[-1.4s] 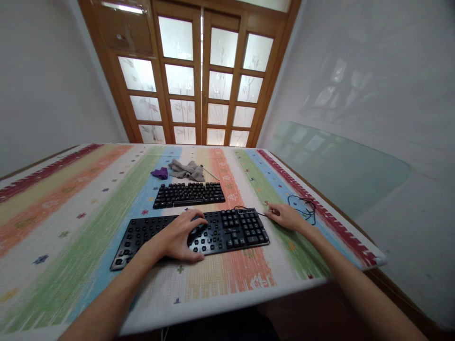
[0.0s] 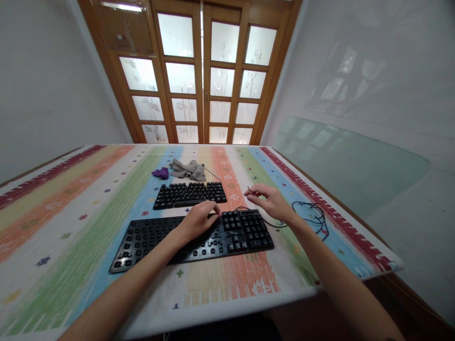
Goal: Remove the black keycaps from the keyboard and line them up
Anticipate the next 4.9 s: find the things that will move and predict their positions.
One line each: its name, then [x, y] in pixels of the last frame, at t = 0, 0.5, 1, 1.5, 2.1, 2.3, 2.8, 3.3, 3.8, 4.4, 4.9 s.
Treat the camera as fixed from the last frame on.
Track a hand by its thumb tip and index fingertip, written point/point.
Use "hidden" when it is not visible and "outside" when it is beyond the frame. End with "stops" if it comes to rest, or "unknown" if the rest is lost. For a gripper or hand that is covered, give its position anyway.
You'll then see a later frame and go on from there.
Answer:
keycap puller: [250, 193] [236, 201] [231, 203] [223, 194] [228, 194] [232, 196] [241, 193] [258, 183] [256, 182] [250, 188] [241, 195]
black keycap: hidden hidden hidden hidden [222, 209] [223, 211] [228, 208] [230, 178] stops
left hand: [219, 215]/[219, 216] [219, 214]/[216, 218] [220, 220]/[225, 213] [220, 221]/[226, 213] [224, 214]/[224, 202] [228, 218]/[226, 201] [231, 212]/[231, 203] [230, 181]/[234, 174] [227, 183]/[231, 177] [226, 183]/[231, 176] [226, 193]/[230, 194]
right hand: [247, 197]/[246, 199] [236, 199]/[234, 200] [228, 207]/[227, 207] [218, 195]/[221, 200] [228, 190]/[226, 192] [234, 194]/[230, 195] [245, 189]/[240, 191] [261, 177]/[256, 181] [256, 180]/[252, 182] [250, 186]/[247, 189] [238, 199]/[238, 200]

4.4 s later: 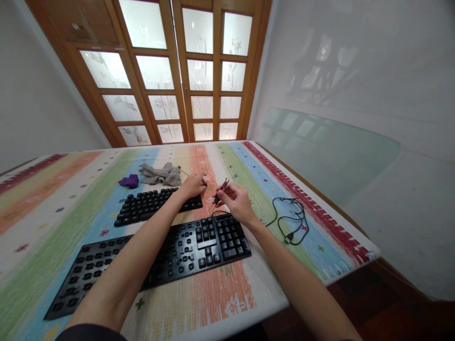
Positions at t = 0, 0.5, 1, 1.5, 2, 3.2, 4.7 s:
keycap puller: [220, 193] [211, 202] [205, 208] [204, 200] [214, 197] [216, 196] [226, 186]
black keycap: hidden hidden hidden hidden [203, 216] [206, 211] [211, 187]
left hand: [203, 186]/[208, 177] [197, 200]/[203, 201] [193, 227]/[201, 225] [191, 226]/[199, 224] [199, 222]/[204, 215] [209, 219]/[208, 209] [210, 191]/[214, 182]
right hand: [217, 192]/[217, 194] [205, 208]/[208, 207] [201, 215]/[203, 215] [198, 205]/[200, 205] [212, 195]/[212, 195] [218, 194]/[215, 193] [223, 190]/[220, 190]

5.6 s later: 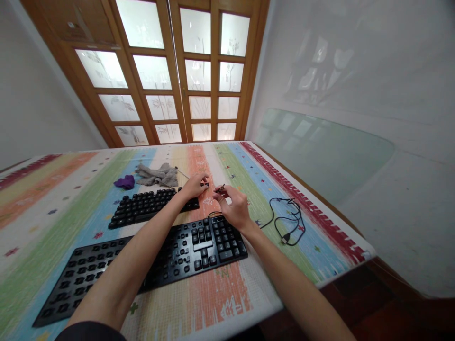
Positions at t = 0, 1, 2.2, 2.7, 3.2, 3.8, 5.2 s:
keycap puller: [220, 190] [222, 188] [219, 191] [212, 202] [210, 204] [209, 200] [217, 195]
left hand: [206, 187]/[209, 180] [204, 189]/[206, 178] [205, 189]/[208, 181] [203, 183]/[205, 177] [197, 215]/[205, 213] [196, 224]/[203, 221] [211, 217]/[212, 203]
right hand: [214, 194]/[213, 194] [215, 193]/[216, 192] [213, 194]/[214, 195] [208, 205]/[208, 204] [206, 208]/[210, 208] [203, 206]/[206, 208] [220, 190]/[216, 190]

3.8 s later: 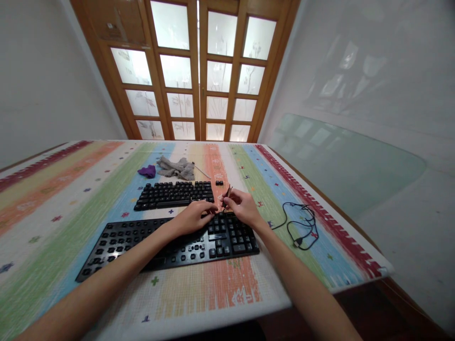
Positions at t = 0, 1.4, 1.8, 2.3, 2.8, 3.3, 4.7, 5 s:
keycap puller: [227, 194] [236, 191] [236, 191] [238, 190] [239, 187] [242, 185] stops
black keycap: hidden [221, 197] [223, 198] [224, 197] [227, 196] [230, 196] [227, 182] [226, 181]
left hand: [212, 216]/[219, 214] [230, 210]/[229, 198] [231, 207]/[228, 197] [231, 205]/[229, 195] [232, 201]/[227, 192] [235, 203]/[232, 196] [226, 185]/[232, 178] [225, 184]/[230, 177]
right hand: [222, 200]/[223, 202] [241, 186]/[235, 186] [240, 188]/[235, 186] [244, 186]/[236, 186] [242, 181]/[240, 184] [246, 179]/[244, 184] stops

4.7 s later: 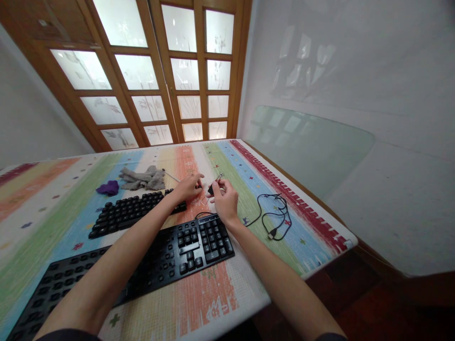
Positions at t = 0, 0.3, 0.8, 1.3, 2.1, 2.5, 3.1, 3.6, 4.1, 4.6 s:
keycap puller: [213, 188] [212, 188] [210, 189] [202, 196] [184, 212] [183, 216] [176, 218] [183, 209] [183, 210] [190, 207]
black keycap: hidden hidden hidden hidden hidden hidden hidden hidden [166, 234] [173, 222]
left hand: [199, 189]/[205, 180] [198, 187]/[202, 179] [198, 187]/[202, 179] [187, 199]/[189, 194] [172, 242]/[183, 233] [177, 242]/[182, 231] [176, 241]/[183, 232] [177, 241]/[183, 234] [175, 238]/[176, 231] [179, 231]/[178, 204]
right hand: [214, 182]/[212, 185] [213, 182]/[212, 185] [212, 182]/[210, 185] [202, 189]/[210, 193] [181, 212]/[178, 203] [178, 220]/[178, 224] [170, 228]/[173, 228] [176, 211]/[184, 218] [178, 212]/[180, 212] [191, 206]/[189, 204]

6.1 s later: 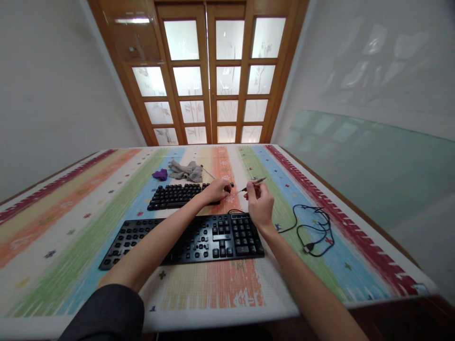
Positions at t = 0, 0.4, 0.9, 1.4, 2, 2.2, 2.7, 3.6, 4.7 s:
keycap puller: [250, 187] [249, 186] [245, 186] [232, 199] [218, 212] [225, 204] [229, 199] [234, 194] [253, 185]
black keycap: hidden hidden hidden hidden hidden hidden [224, 216] [220, 208] [227, 190]
left hand: [226, 193]/[231, 194] [223, 191]/[230, 189] [224, 190]/[226, 189] [219, 193]/[222, 194] [209, 228]/[214, 228] [209, 228]/[213, 228] [210, 228]/[216, 226] [221, 213]/[222, 208] [229, 194]/[232, 195]
right hand: [249, 182]/[247, 187] [248, 182]/[246, 187] [241, 185]/[241, 188] [229, 204]/[229, 204] [217, 218]/[217, 217] [222, 208]/[221, 211] [225, 197]/[226, 202] [233, 193]/[231, 193] [252, 180]/[251, 185]

